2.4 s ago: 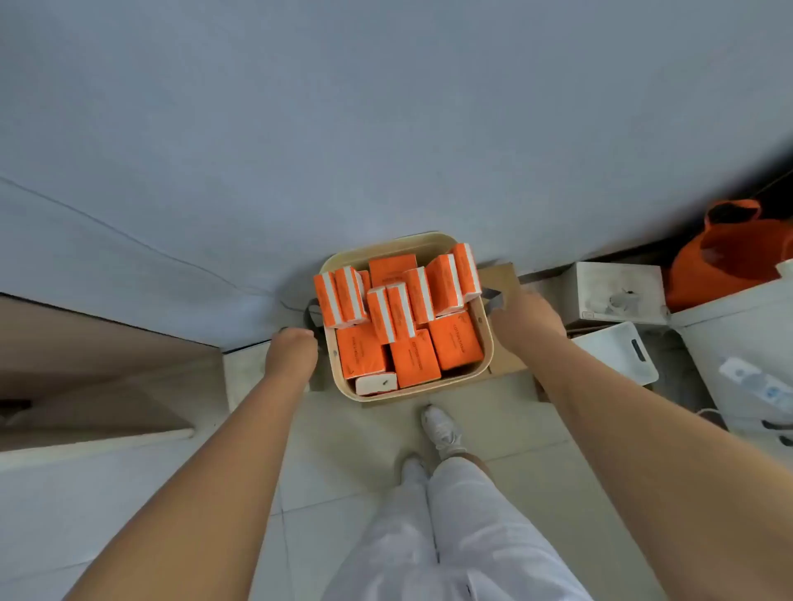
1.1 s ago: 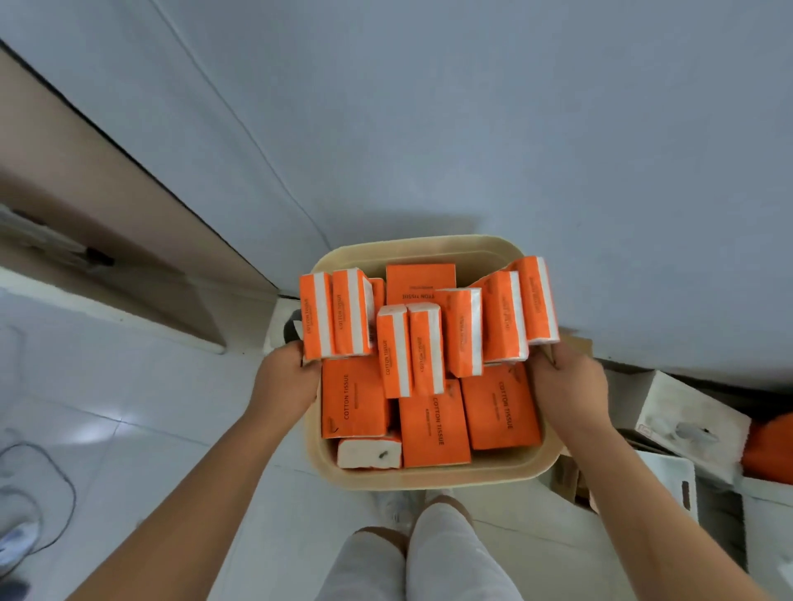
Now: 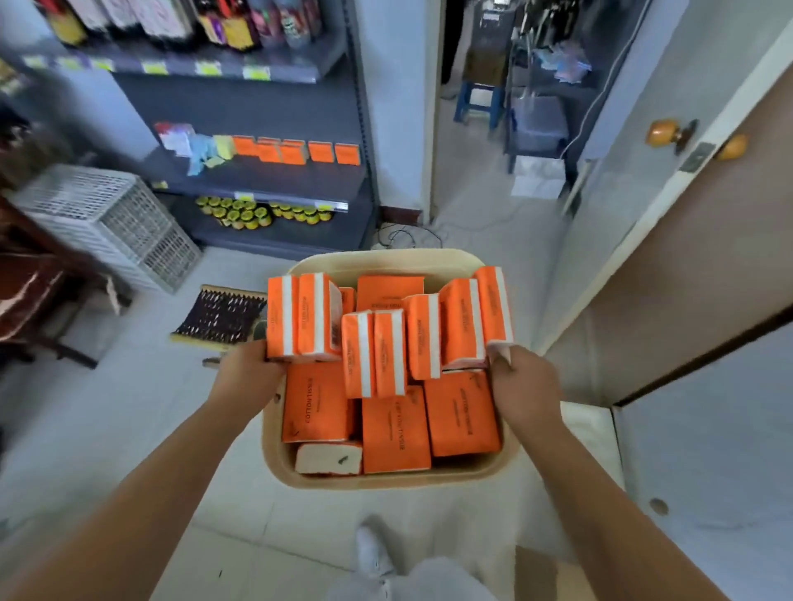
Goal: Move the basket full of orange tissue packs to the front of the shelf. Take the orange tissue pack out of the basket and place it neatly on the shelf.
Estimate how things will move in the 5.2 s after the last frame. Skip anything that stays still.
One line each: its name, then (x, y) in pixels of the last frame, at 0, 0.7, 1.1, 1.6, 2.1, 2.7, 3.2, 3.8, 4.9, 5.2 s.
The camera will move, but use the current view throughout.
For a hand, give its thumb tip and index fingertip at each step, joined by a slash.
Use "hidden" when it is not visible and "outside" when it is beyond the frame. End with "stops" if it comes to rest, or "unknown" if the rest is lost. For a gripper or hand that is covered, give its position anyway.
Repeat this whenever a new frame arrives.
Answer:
beige plastic basket: (390, 369) (205, 283) (152, 232) (96, 167) (96, 141) (64, 143) (69, 134) (129, 186) (199, 253) (197, 253)
left hand: (278, 365)/(292, 367) (102, 288)/(105, 286) (55, 242)/(60, 238) outside (18, 145)/(18, 139) outside (7, 134)/(2, 135) (73, 194)/(75, 196) (171, 262)/(167, 266) (174, 259)/(173, 263)
right hand: (496, 343)/(481, 358) (285, 240)/(281, 255) (218, 189)/(214, 200) (158, 139)/(163, 150) (143, 112)/(144, 122) (100, 117)/(97, 127) (96, 100)/(91, 108) (160, 156)/(152, 155) (212, 224)/(215, 227) (212, 225)/(213, 226)

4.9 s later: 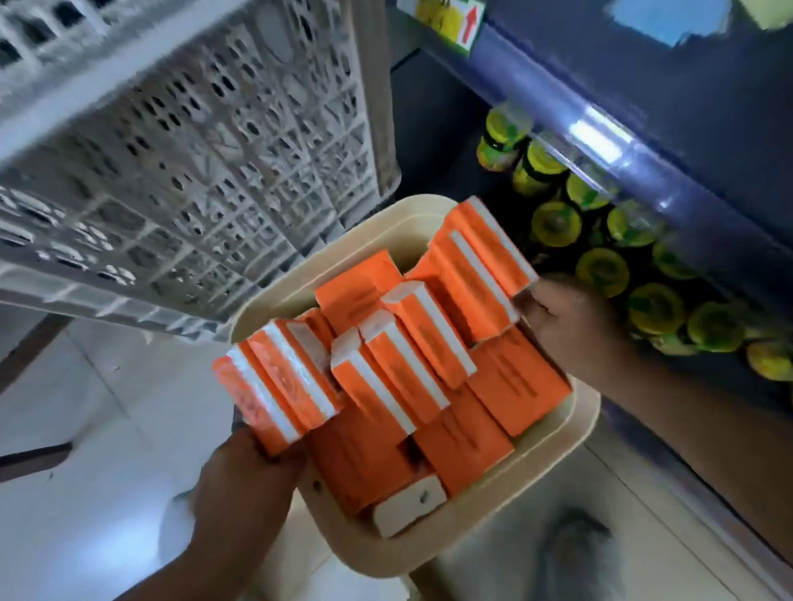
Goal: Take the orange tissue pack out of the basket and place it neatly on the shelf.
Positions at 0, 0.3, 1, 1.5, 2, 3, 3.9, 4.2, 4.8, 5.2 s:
beige plastic basket: (415, 387) (405, 372) (415, 342) stops
orange tissue pack: (492, 247) (492, 247) (492, 247) (490, 248) (487, 254) (675, 203) hidden hidden hidden hidden
orange tissue pack: (467, 285) (467, 285) (467, 285) (467, 285) (471, 293) (551, 281) outside outside outside outside
left hand: (307, 441)/(290, 437) (325, 466)/(315, 450) (454, 542)/(448, 539) (442, 271)/(441, 225) (458, 270)/(469, 241) (513, 286)/(550, 242) outside outside outside unknown
right hand: (521, 299)/(519, 310) (505, 276)/(509, 285) (540, 276)/(537, 265) (502, 249)/(510, 229) (484, 273)/(503, 268) (761, 234)/(783, 170) unknown

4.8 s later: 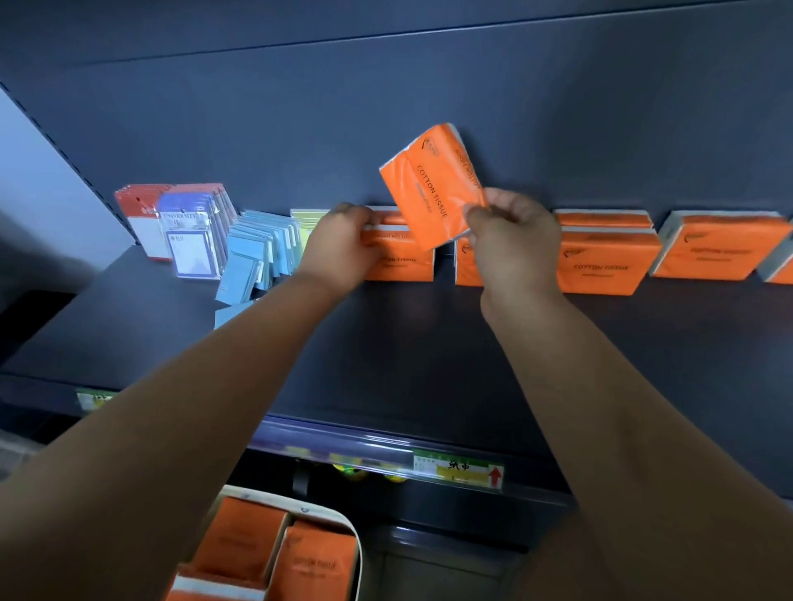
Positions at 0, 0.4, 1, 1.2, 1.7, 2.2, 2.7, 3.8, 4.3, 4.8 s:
orange tissue pack: (435, 186) (473, 164) outside outside (724, 268) (728, 264) (715, 267) stops
orange tissue pack: (217, 587) (217, 587) (217, 587) (217, 587) (217, 587) (217, 587) (217, 587) (217, 587) (215, 584) (203, 525)
left hand: (370, 246)/(380, 223) (401, 180)/(402, 142) (762, 239)/outside (775, 271)/outside (752, 291)/(766, 269) (764, 285)/(771, 256) (667, 305)/(615, 244) outside outside outside/(141, 596)
right hand: (467, 204)/(475, 190) (523, 187)/(526, 167) outside outside outside outside (697, 295)/(693, 267) outside outside (215, 526)/(212, 510)

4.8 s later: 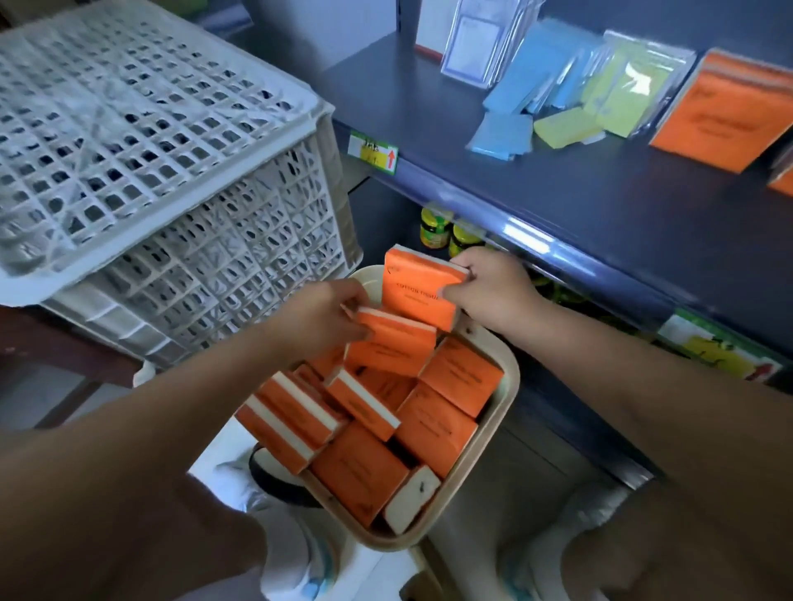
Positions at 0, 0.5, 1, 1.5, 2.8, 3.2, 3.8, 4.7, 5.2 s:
orange tissue pack: (423, 288) (575, 207) outside outside outside stops
orange tissue pack: (390, 342) (480, 301) outside outside outside outside outside hidden hidden
left hand: (362, 330)/(366, 311) (445, 293)/(446, 264) outside outside outside outside outside (613, 285)/(547, 213) (367, 383)/(343, 357)
right hand: (440, 290)/(443, 276) (627, 214)/(629, 185) outside outside outside outside outside (674, 298)/(696, 232) (425, 399)/(434, 375)

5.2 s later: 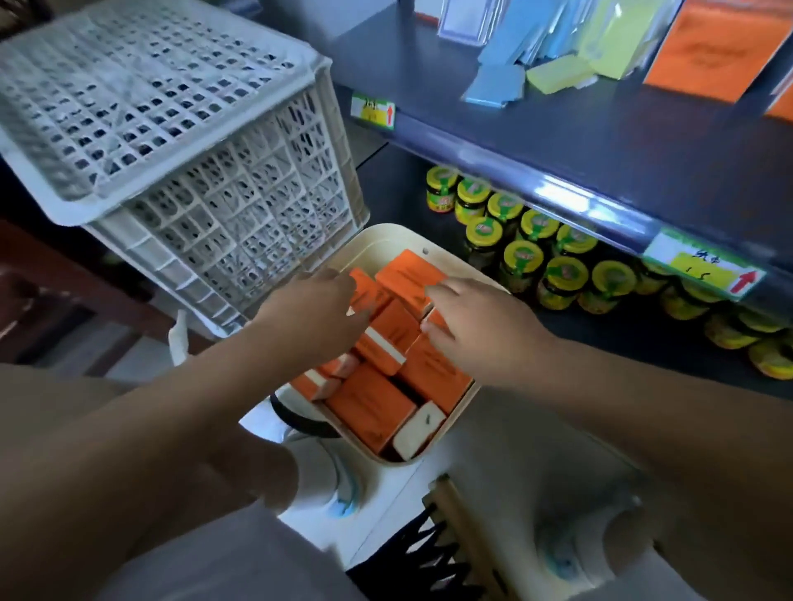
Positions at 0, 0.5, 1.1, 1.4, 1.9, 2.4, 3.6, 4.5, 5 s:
orange tissue pack: (380, 351) (365, 344) (383, 296) (419, 246) (576, 185) outside outside outside outside
orange tissue pack: (338, 363) (323, 353) (346, 333) (364, 286) (469, 221) (748, 136) outside outside outside
left hand: (370, 309)/(349, 292) (300, 349)/(329, 328) (311, 318)/(346, 308) (341, 278)/(361, 265) (439, 219)/(461, 185) (706, 128)/(769, 75) outside outside outside
right hand: (422, 320)/(432, 305) (376, 380)/(380, 348) (398, 301)/(390, 289) (436, 247)/(437, 226) (639, 178)/(642, 136) outside outside outside outside

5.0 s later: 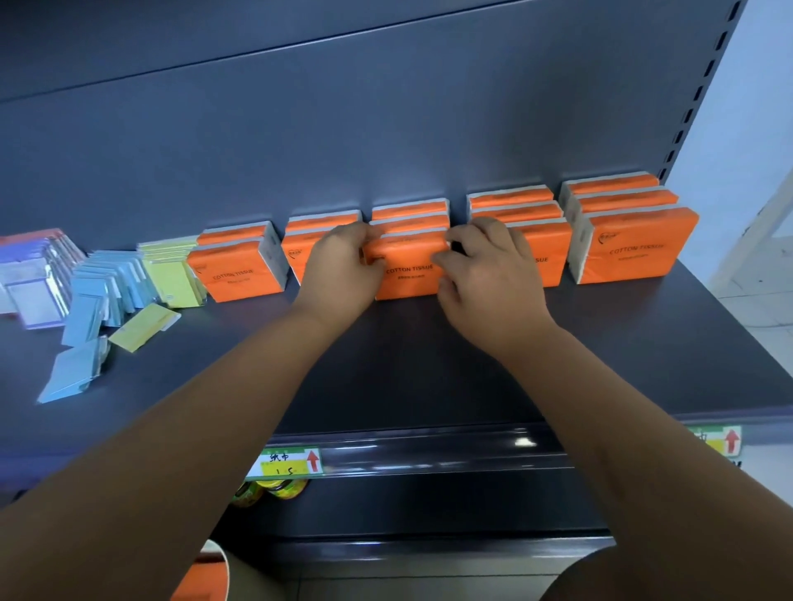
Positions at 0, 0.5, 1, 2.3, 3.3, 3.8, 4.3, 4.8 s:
orange tissue pack: hidden hidden hidden outside outside outside (78, 404) (153, 314)
orange tissue pack: outside outside outside outside outside (114, 475) (184, 304) (294, 237)
left hand: (375, 265)/(376, 237) (255, 354)/(250, 314) outside outside outside outside (61, 404)/(58, 375) (138, 322)/(134, 303)
right hand: (455, 276)/(451, 266) (281, 361)/(277, 313) outside outside outside/(17, 600) (149, 476)/(139, 418) (233, 304)/(221, 242) (330, 244)/(324, 206)

